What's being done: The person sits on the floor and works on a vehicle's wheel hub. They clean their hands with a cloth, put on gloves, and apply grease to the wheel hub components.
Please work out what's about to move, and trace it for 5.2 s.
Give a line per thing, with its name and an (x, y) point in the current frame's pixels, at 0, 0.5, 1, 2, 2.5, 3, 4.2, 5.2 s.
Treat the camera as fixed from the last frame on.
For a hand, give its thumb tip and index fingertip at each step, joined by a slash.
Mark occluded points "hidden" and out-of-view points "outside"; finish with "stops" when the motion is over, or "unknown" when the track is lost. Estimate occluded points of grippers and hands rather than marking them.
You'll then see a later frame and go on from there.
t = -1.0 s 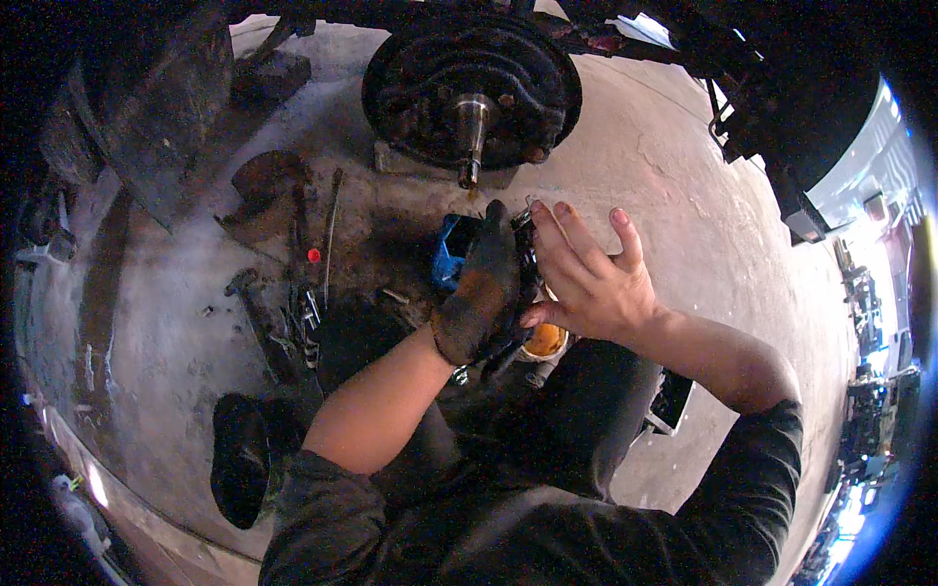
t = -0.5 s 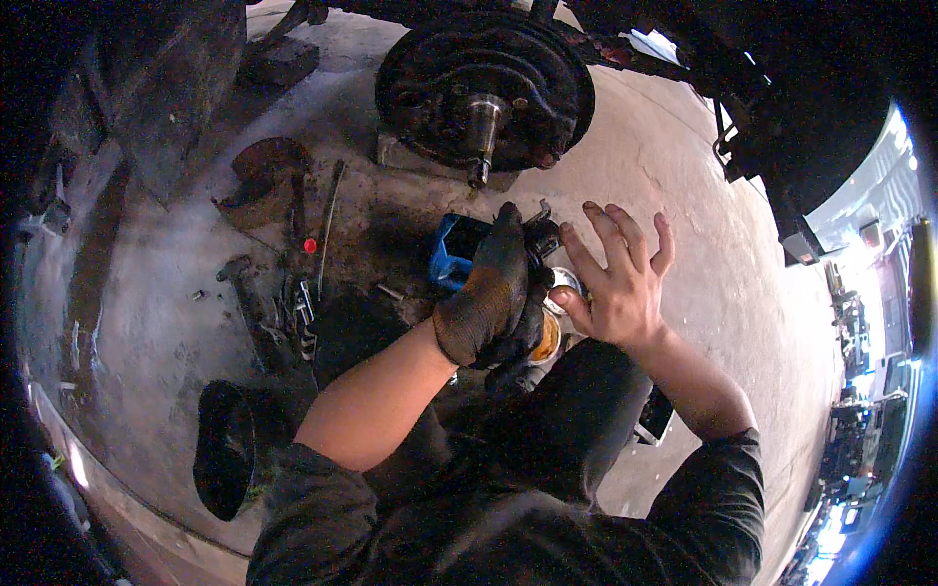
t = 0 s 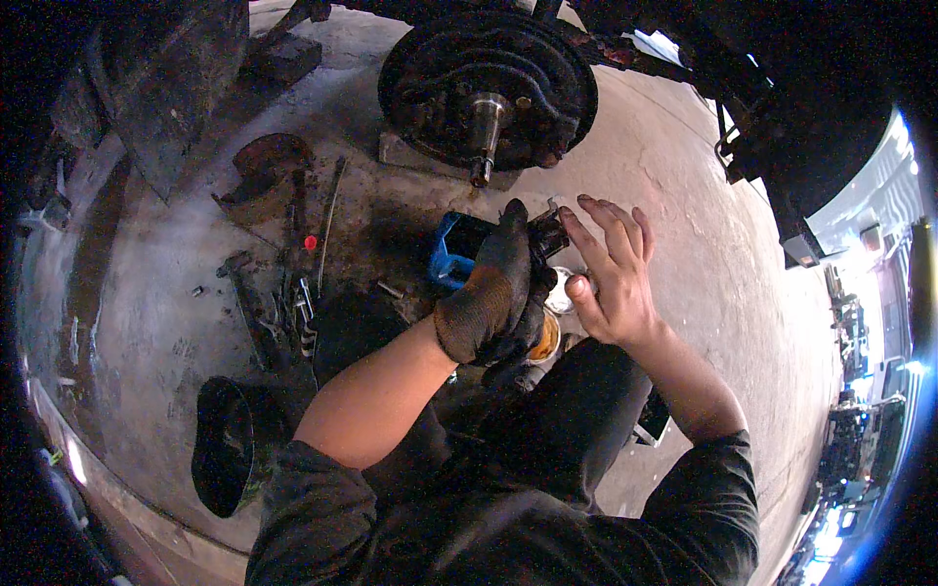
black brake wheel cylinder with metal bracket: (542, 236) (541, 237) (545, 236) (539, 235) (547, 226) (535, 227) (528, 219) (564, 265)
left hand: (558, 257)/(552, 222) (540, 259)/(528, 198) (533, 266)/(528, 201) (556, 258)/(557, 244) (580, 258)/(573, 243) (525, 224)/(511, 189) (511, 190)/(541, 195) (543, 262)/(572, 224)
right hand: (560, 283)/(567, 215) (565, 288)/(553, 222) (546, 301)/(550, 241) (575, 307)/(569, 233) (651, 265)/(599, 219) (627, 260)/(556, 230) (596, 298)/(558, 233) (646, 269)/(590, 246)

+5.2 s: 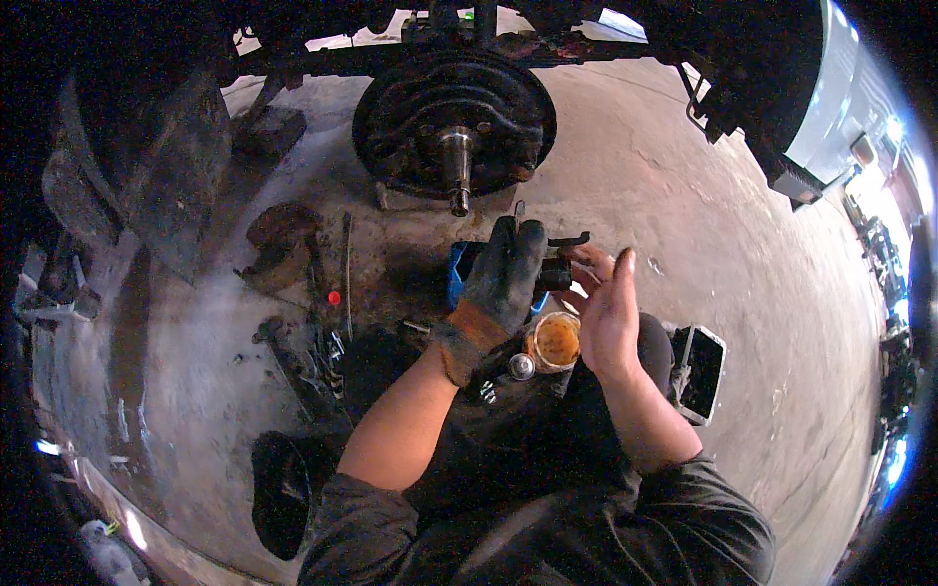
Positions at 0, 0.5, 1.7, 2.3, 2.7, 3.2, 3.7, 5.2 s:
black brake wheel cylinder with metal bracket: (547, 270) (537, 255) (531, 254) (540, 256) (530, 253) (543, 248) (543, 244) (500, 245)
left hand: (530, 271)/(542, 230) (535, 278)/(523, 227) (529, 266)/(521, 231) (534, 267)/(525, 225) (520, 230)/(543, 228) (527, 223)/(561, 237) (526, 256)/(521, 216) (490, 243)/(489, 226)
right hand: (628, 253)/(572, 245) (584, 279)/(554, 250) (544, 317)/(550, 263) (540, 323)/(547, 264) (546, 316)/(549, 252) (627, 240)/(560, 239) (564, 314)/(576, 257) (629, 301)/(628, 276)

